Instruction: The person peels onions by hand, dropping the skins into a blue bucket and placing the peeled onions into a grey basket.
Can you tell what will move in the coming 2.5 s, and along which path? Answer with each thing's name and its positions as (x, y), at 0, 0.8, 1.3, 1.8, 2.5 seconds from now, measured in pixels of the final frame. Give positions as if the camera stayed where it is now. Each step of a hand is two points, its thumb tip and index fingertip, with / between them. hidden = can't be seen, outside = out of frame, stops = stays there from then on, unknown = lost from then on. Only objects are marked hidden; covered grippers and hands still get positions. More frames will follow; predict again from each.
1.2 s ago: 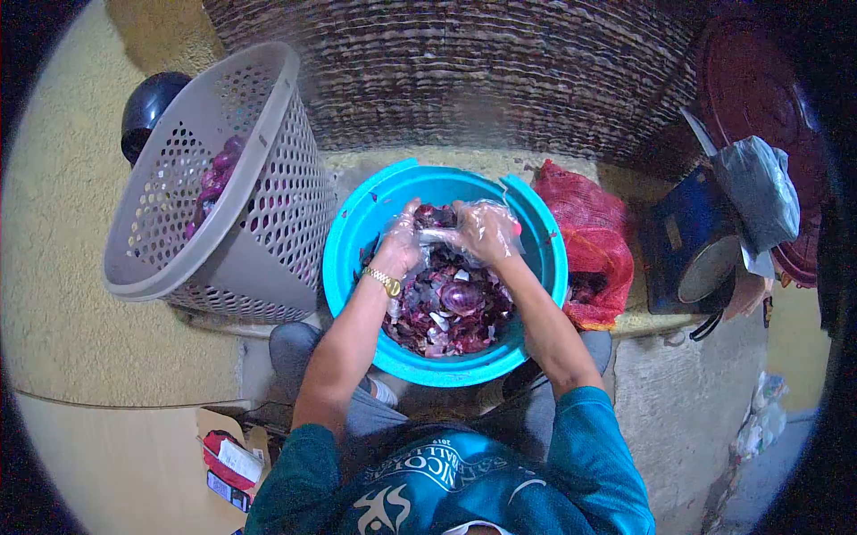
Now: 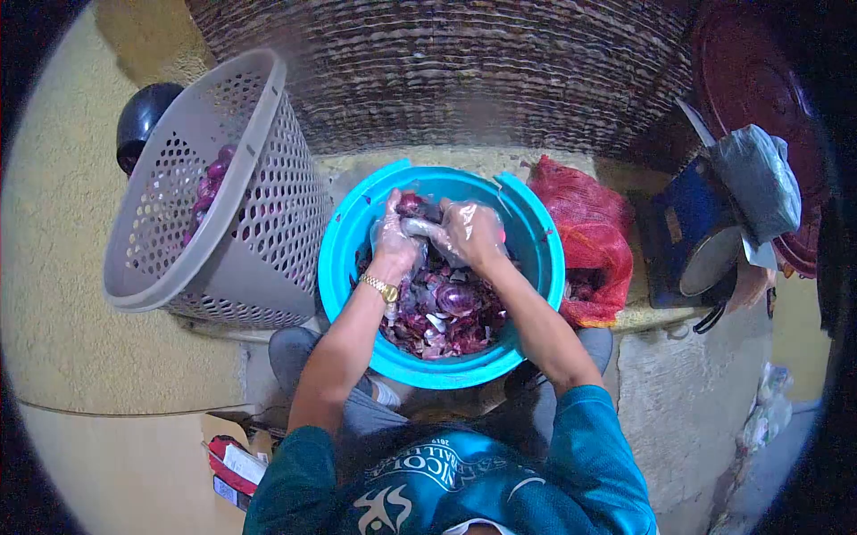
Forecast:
left hand: (394, 191)/(414, 193) (389, 194)/(404, 188) (403, 188)/(431, 197) (396, 194)/(407, 201) (389, 192)/(411, 197)

